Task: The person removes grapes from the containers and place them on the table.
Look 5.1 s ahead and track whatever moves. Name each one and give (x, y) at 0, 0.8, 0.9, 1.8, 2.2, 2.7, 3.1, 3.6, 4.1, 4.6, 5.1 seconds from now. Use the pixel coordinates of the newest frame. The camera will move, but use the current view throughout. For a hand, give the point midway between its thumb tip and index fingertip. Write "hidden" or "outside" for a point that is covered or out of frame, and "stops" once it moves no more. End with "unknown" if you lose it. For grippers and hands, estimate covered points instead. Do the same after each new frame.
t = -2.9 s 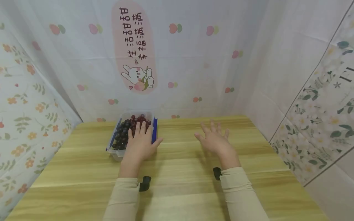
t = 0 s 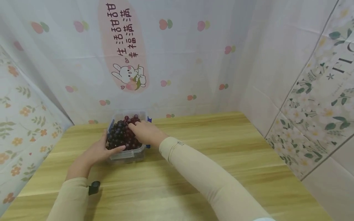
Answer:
red grape bunch: (131, 130) (130, 132) (130, 131) (127, 122) (137, 115) (155, 114) (167, 116) (172, 128) (177, 134) stops
right hand: (133, 133) (130, 125) (130, 124) (123, 107) (135, 101) (153, 101) (166, 104) (171, 117) (180, 128) (177, 134) (179, 136)

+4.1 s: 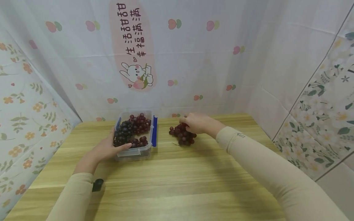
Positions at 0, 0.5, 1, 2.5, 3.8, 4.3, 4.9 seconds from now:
dark red grape bunch: (138, 142) (138, 142) (138, 142) (138, 142) (138, 142) (138, 142) (130, 145)
right hand: (185, 127) (182, 133) (185, 136) (178, 120) (138, 130) (133, 143) (135, 149)

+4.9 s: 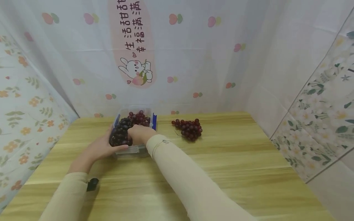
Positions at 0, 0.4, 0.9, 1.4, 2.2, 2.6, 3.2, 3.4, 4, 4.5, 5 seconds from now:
dark red grape bunch: (129, 142) (126, 141) (126, 141) (126, 141) (130, 139) (130, 136) (138, 119) (139, 116) (156, 113) (177, 112) (192, 110)
right hand: (134, 145) (132, 145) (132, 143) (132, 144) (132, 138) (131, 133) (134, 117) (135, 114) (154, 110) (177, 109) (190, 109)

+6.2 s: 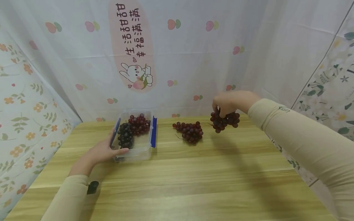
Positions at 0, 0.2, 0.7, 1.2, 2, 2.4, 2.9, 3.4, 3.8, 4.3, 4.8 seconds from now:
dark red grape bunch: (224, 121) (227, 125) (238, 136) (241, 137) (230, 136) (231, 135) (228, 133) stops
right hand: (223, 116) (225, 121) (233, 126) (235, 128) (227, 129) (230, 128) (229, 123) (213, 119) (195, 118) (171, 125) (149, 129)

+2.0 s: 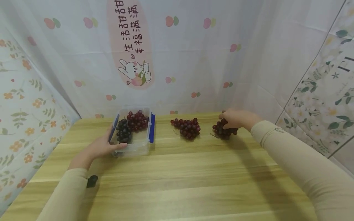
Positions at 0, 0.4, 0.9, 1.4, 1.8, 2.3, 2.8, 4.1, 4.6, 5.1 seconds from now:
right hand: (224, 125) (226, 124) (226, 119) (210, 115) (192, 114) (169, 121) (147, 125) (122, 143) stops

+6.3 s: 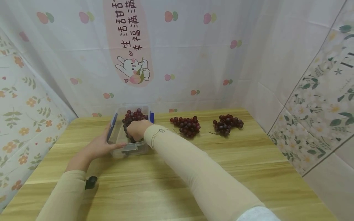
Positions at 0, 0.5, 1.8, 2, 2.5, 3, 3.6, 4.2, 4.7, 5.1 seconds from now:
black grape bunch: (131, 133) (133, 133) (124, 116) (125, 113) (132, 104) (147, 108) (167, 131) (183, 152) (187, 163) (190, 169)
right hand: (138, 139) (136, 140) (125, 121) (125, 117) (131, 108) (150, 109) (173, 129) (186, 148) (192, 166) (196, 168)

